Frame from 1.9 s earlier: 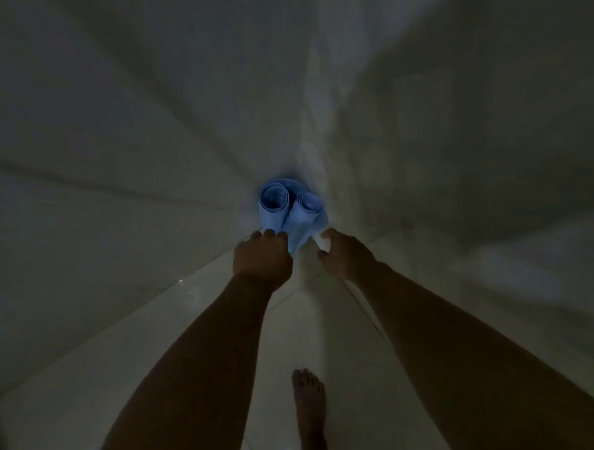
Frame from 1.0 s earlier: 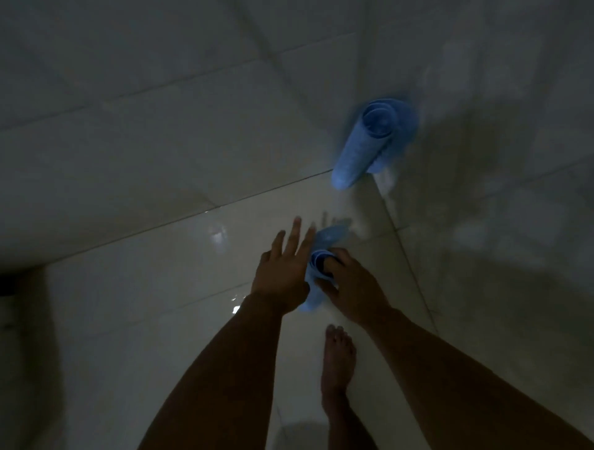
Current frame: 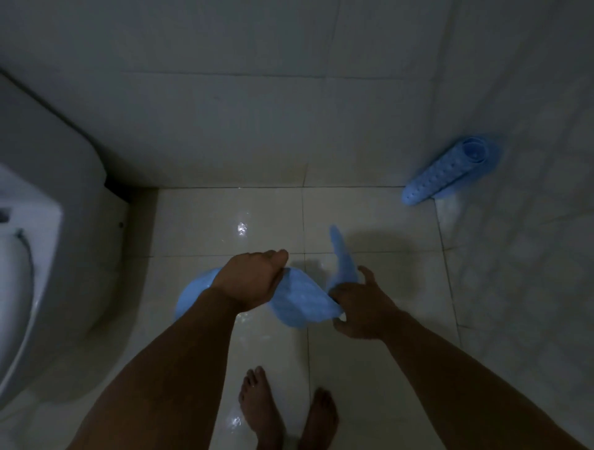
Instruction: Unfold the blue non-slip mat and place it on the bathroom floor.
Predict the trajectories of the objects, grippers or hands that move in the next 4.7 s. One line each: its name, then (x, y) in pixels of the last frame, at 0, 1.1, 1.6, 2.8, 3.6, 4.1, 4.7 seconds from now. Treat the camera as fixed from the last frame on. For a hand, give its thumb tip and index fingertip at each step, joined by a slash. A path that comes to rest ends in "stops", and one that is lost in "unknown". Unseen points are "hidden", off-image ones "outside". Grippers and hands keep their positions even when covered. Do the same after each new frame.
blue non-slip bath mat: (295, 297) (239, 345) (275, 326) (278, 287) stops
left hand: (285, 268)/(281, 264) (265, 311)/(273, 297) (212, 344)/(217, 331) (244, 295)/(231, 271) (258, 277)/(242, 254) (259, 275)/(243, 252) (240, 263)/(225, 245)
right hand: (336, 320)/(337, 307) (285, 318)/(277, 297) (338, 337)/(337, 324) (291, 299)/(299, 281) (269, 272)/(292, 253) (269, 269)/(293, 250) (266, 262)/(280, 247)

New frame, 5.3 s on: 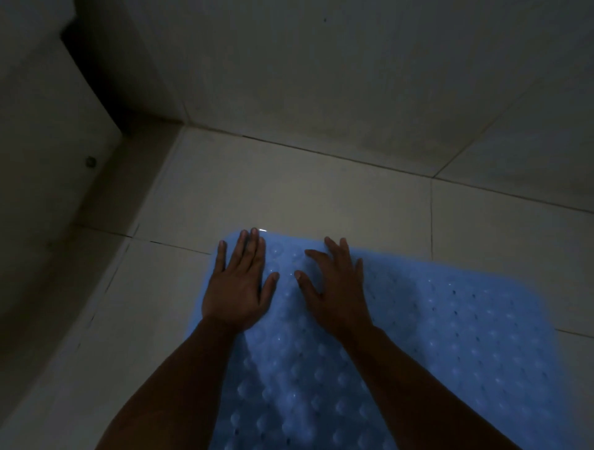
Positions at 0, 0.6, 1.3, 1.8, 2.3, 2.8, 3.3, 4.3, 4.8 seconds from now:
left hand: (274, 273)/(258, 238) (248, 258)/(247, 228) (241, 263)/(233, 233) (254, 279)/(246, 247) (365, 294)/(343, 256) (360, 283)/(348, 247) (339, 291)/(335, 256) (374, 285)/(363, 254) (461, 319)/(442, 276)
right hand: (301, 272)/(307, 251) (272, 264)/(287, 236) (260, 273)/(288, 242) (282, 247)/(284, 246) (388, 257)/(382, 248) (404, 277)/(400, 264) (371, 298)/(382, 266) (423, 262)/(423, 249) (495, 274)/(482, 272)

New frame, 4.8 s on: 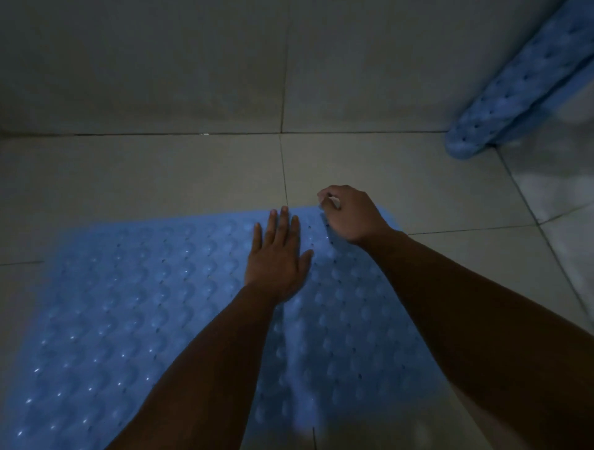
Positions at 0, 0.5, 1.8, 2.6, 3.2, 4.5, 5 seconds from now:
left hand: (310, 249)/(292, 217) (319, 248)/(297, 216) (297, 233)/(291, 207) (382, 253)/(357, 222) (357, 225)/(347, 216) (404, 268)/(377, 231) (403, 271)/(376, 234)
right hand: (323, 199)/(317, 201) (328, 212)/(327, 219) (309, 238)/(319, 210) (388, 207)/(384, 210) (361, 243)/(371, 213) (399, 205)/(391, 203) (399, 208)/(395, 210)

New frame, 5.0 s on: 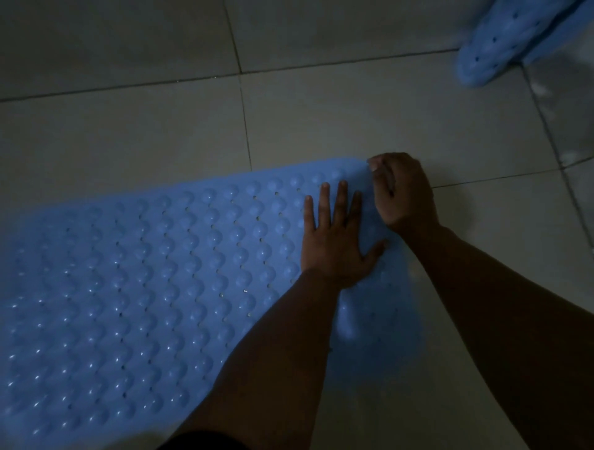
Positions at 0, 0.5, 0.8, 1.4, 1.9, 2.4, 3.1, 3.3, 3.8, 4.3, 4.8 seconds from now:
left hand: (381, 239)/(354, 195) (277, 225)/(276, 192) (248, 232)/(248, 196) (251, 238)/(249, 203) (282, 251)/(272, 212) (318, 263)/(286, 213) (192, 257)/(188, 230) (184, 251)/(180, 225) (186, 239)/(183, 216) (186, 255)/(182, 227) (252, 264)/(222, 224)
right hand: (378, 165)/(375, 167) (304, 220)/(310, 194) (267, 252)/(293, 210) (268, 254)/(289, 208) (290, 198)/(288, 186) (297, 184)/(295, 177) (221, 257)/(236, 220) (207, 270)/(237, 220) (208, 270)/(240, 223) (231, 239)/(239, 209) (242, 213)/(244, 194)

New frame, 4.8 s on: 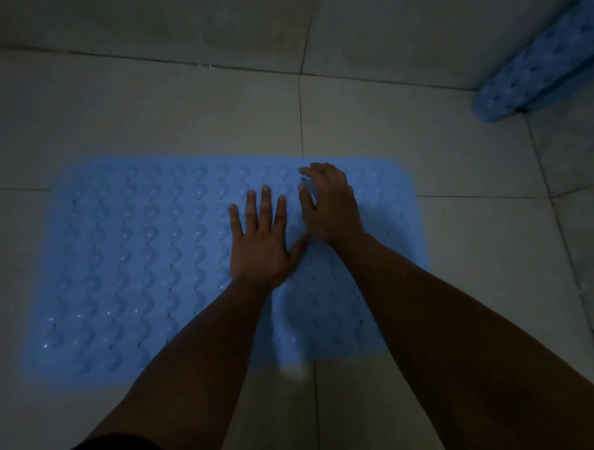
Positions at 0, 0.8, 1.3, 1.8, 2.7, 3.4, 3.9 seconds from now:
left hand: (303, 235)/(278, 197) (216, 216)/(216, 197) (187, 226)/(183, 200) (183, 217)/(179, 193) (244, 235)/(223, 198) (247, 232)/(225, 200) (137, 223)/(126, 189)
right hand: (304, 188)/(305, 173) (250, 209)/(255, 184) (202, 256)/(229, 208) (199, 251)/(230, 208) (241, 181)/(245, 165) (238, 172)/(240, 160) (160, 241)/(185, 200)

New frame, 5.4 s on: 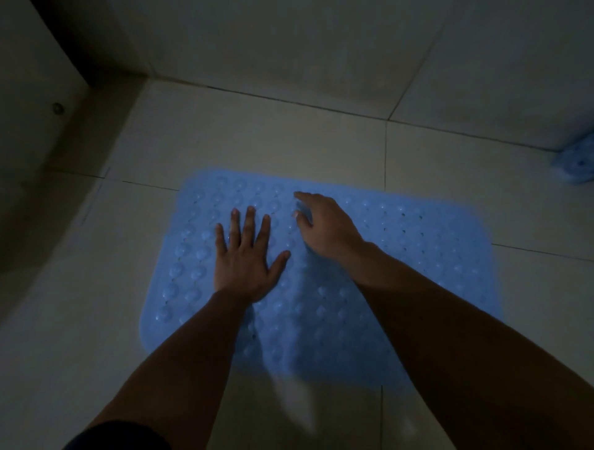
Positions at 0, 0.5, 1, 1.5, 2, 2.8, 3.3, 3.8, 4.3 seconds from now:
left hand: (284, 251)/(262, 216) (294, 248)/(266, 211) (192, 239)/(191, 225) (176, 234)/(173, 218) (164, 221)/(159, 206) (231, 254)/(210, 219) (230, 246)/(212, 216) (195, 244)/(191, 229) (186, 235)/(181, 218)
right hand: (297, 212)/(298, 192) (302, 197)/(299, 185) (213, 247)/(226, 222) (194, 262)/(223, 226) (201, 253)/(220, 226) (241, 204)/(235, 199) (255, 201)/(249, 194) (218, 248)/(223, 227) (188, 280)/(224, 243)

